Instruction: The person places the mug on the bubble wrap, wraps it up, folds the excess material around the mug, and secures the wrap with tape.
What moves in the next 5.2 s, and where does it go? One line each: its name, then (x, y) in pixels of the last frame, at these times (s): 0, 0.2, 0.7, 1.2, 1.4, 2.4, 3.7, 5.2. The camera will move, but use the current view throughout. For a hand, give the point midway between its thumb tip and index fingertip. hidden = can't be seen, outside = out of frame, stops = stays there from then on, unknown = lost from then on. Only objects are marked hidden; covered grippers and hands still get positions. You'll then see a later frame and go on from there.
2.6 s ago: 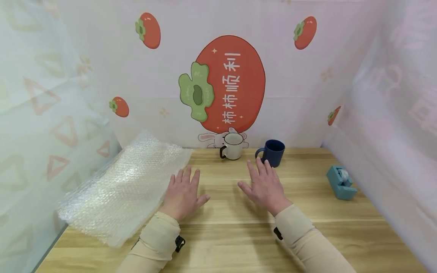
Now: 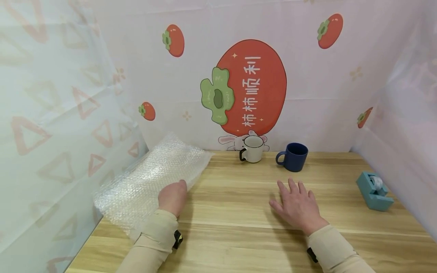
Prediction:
clear bubble wrap sheet: (152, 184) (151, 183) (148, 177) (141, 172) (140, 165) (165, 164) (243, 190) (255, 207)
left hand: (177, 192) (172, 194) (156, 183) (141, 173) (139, 170) (176, 169) (235, 209) (255, 234)
right hand: (272, 192) (272, 193) (271, 192) (272, 192) (272, 192) (279, 191) (299, 185) (317, 207)

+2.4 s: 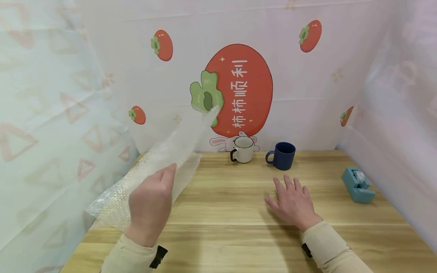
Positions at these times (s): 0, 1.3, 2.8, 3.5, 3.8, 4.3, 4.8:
clear bubble wrap sheet: (156, 165) (231, 186) (244, 204) (245, 206) (246, 207) stops
left hand: (166, 170) (224, 206) (245, 230) (229, 243) (224, 250) (231, 272) outside
right hand: (268, 189) (287, 182) (304, 202) (303, 203) (305, 207) (304, 206) (304, 210)

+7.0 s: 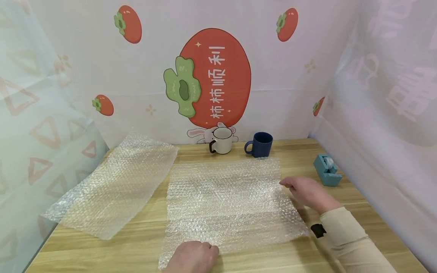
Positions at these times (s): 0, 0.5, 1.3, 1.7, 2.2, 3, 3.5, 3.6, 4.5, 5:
dark blue mug: (261, 145) (261, 145) (261, 145) (261, 145) (261, 144) (261, 145) (261, 145) (261, 145) (256, 134) (253, 132)
right hand: (282, 186) (265, 163) (243, 152) (243, 148) (242, 148) (242, 144) (243, 148) (244, 147) (248, 141) (250, 142)

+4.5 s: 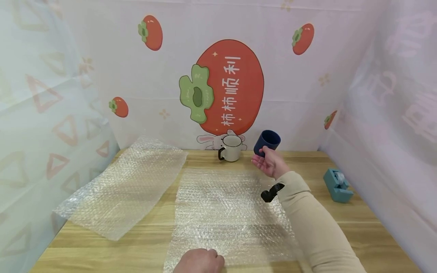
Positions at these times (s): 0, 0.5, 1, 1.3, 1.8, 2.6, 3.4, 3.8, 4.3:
dark blue mug: (267, 143) (265, 141) (258, 147) (249, 161) (240, 180) (237, 195) (236, 200) stops
right hand: (258, 149) (261, 150) (260, 162) (254, 178) (246, 196) (243, 211) (243, 215) stops

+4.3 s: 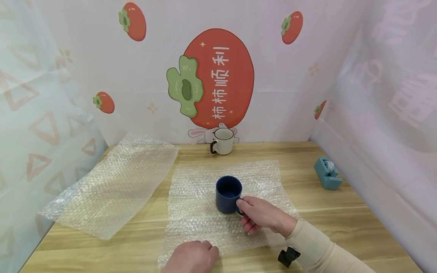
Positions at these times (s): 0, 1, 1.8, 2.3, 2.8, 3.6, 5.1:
clear bubble wrap sheet: (227, 206) (227, 207) (227, 207) (230, 208) (231, 209) (234, 207) (237, 206)
left hand: (214, 271) (183, 261) (164, 230) (177, 207) (189, 192) (210, 176) (226, 179)
right hand: (236, 210) (236, 210) (237, 210) (241, 207) (245, 206) (249, 204) (254, 205)

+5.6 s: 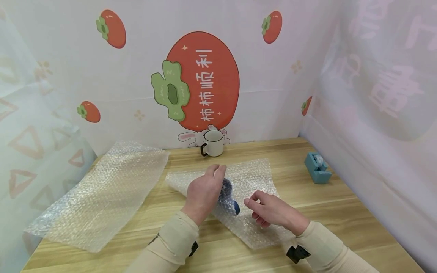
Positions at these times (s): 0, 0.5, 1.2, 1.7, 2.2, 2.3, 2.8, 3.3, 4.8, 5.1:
dark blue mug: (224, 194) (222, 194) (221, 194) (221, 194) (220, 194) (220, 194) (217, 198) (214, 200) stops
left hand: (217, 173) (214, 189) (213, 201) (210, 203) (210, 203) (209, 203) (206, 207) (202, 210) stops
right hand: (244, 206) (244, 206) (244, 205) (246, 203) (256, 190) (259, 187) (269, 176) (263, 183) (246, 177) (238, 179)

